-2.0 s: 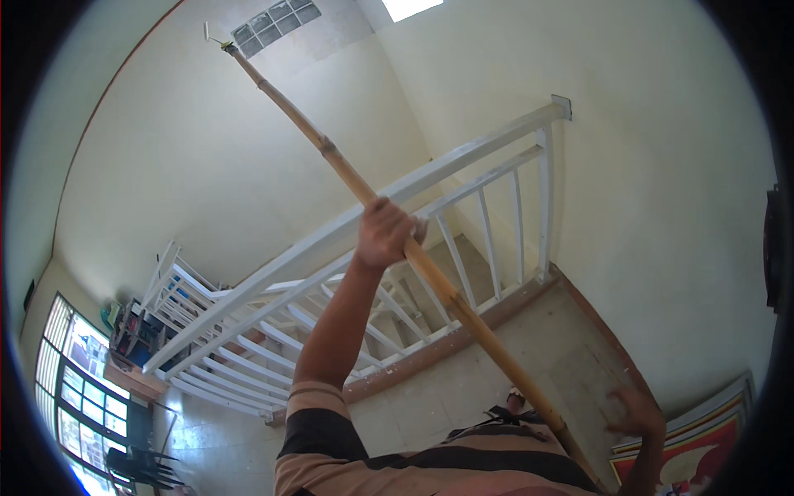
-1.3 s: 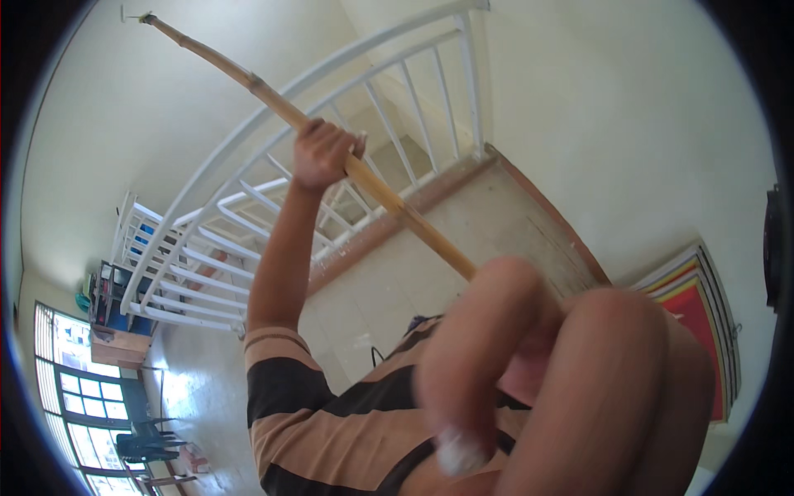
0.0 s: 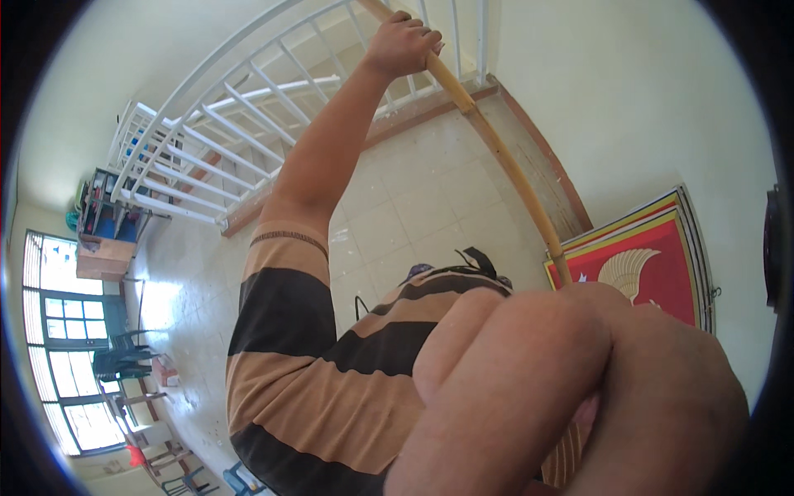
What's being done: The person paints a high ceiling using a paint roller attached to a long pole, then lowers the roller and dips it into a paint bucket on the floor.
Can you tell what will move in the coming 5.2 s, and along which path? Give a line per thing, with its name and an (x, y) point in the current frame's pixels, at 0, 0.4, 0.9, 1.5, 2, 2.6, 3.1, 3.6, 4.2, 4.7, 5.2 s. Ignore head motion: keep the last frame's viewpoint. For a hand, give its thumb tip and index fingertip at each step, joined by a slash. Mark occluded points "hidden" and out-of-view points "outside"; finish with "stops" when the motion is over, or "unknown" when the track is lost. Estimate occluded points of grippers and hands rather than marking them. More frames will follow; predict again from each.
paint roller on long bamboo pole: (464, 102) (455, 137) (422, 101) (401, 221) (327, 279) (288, 344) (295, 408) (279, 468) (262, 462) outside outside
left hand: (438, 47)/(430, 45) (428, 83)/(420, 81) (491, 165)/(487, 164) (492, 306)/(492, 303) (422, 342)/(423, 341) (375, 399)/(371, 398) (364, 437)/(360, 438) (338, 479)/(335, 481) (310, 475)/(306, 475) (274, 484)/(269, 484) (274, 492)/(270, 493)
right hand: outside outside (515, 269)/(542, 240) (549, 388)/(551, 385) (520, 418)/(522, 416) (494, 460)/(495, 455) (507, 493)/(500, 485) outside/(488, 491) outside outside outside

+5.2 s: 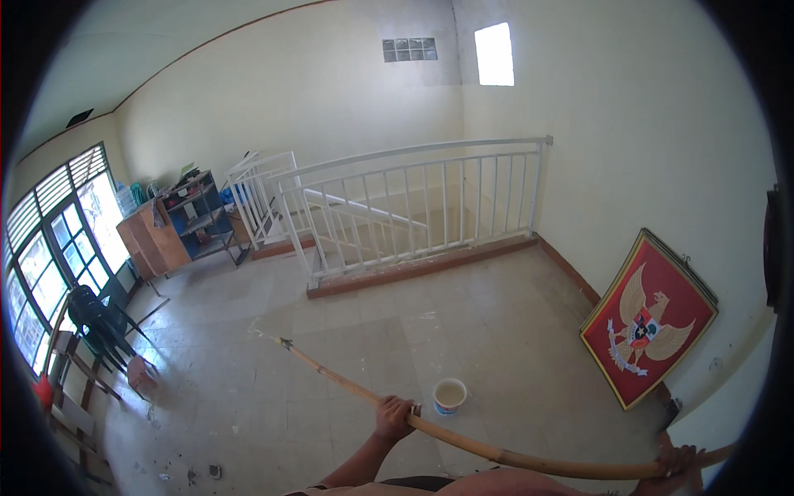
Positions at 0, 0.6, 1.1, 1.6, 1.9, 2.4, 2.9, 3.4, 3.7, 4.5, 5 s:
paint roller on long bamboo pole: (465, 444) (508, 442) (529, 433) (586, 423) (641, 436) (675, 449) (671, 454) (621, 463) (590, 472) outside (589, 476)
left hand: (421, 407)/(415, 408) (467, 414)/(464, 408) (451, 416)/(448, 416) (469, 452)/(464, 453) (540, 482)/(541, 479) outside outside outside outside outside outside
right hand: (704, 451)/(686, 464) (687, 475)/(665, 488) unknown

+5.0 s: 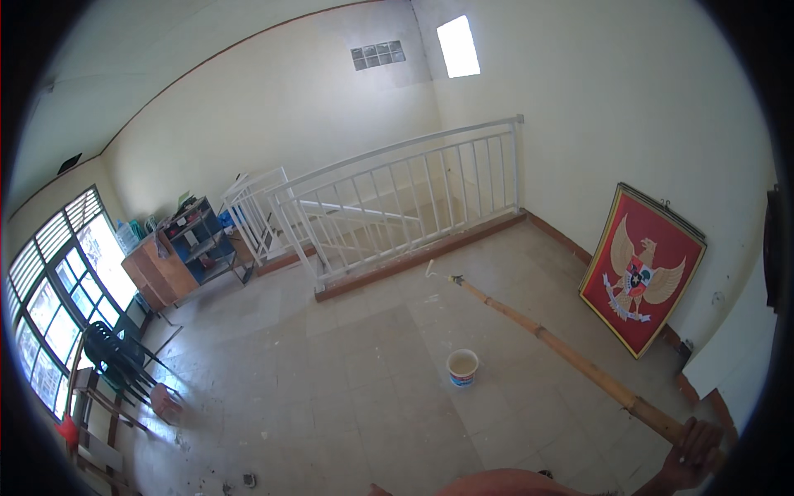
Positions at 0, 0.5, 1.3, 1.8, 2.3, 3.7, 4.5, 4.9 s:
paint roller on long bamboo pole: (583, 365) (592, 364) (598, 376) (607, 390) (629, 396) (708, 391) (654, 414) (622, 450)
left hand: (396, 490)/(387, 482) (391, 495)/(383, 487) (395, 489)/(387, 476) (407, 481)/(394, 465) (406, 481)/(396, 469) (540, 453)/(528, 453) (493, 473)/(486, 469) (470, 469)/(463, 465)

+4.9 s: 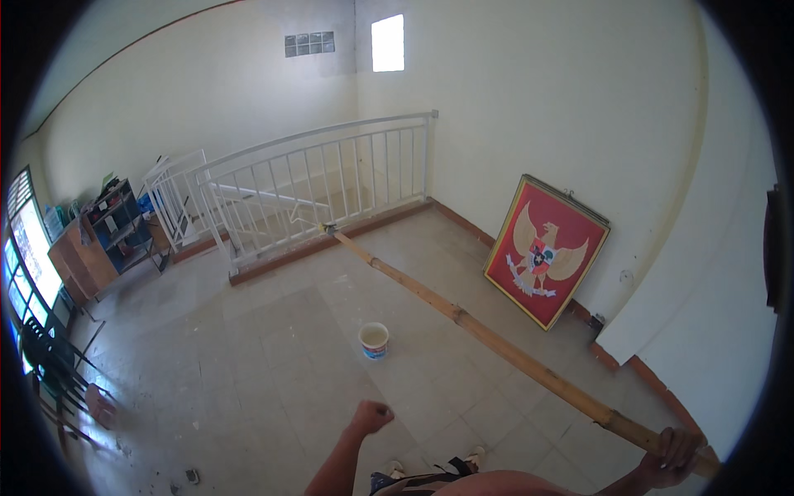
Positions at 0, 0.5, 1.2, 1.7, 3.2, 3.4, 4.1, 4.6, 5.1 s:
paint roller on long bamboo pole: (527, 365) (559, 389) (604, 390) (602, 428) (532, 388) (527, 386) (516, 382) (511, 382) (518, 388)
left hand: (393, 415)/(386, 413) (432, 389)/(428, 387) (573, 383)/(572, 365) (575, 406)/(567, 414) (503, 373)/(494, 379) (499, 371)/(490, 378) (492, 368)/(482, 375) stops

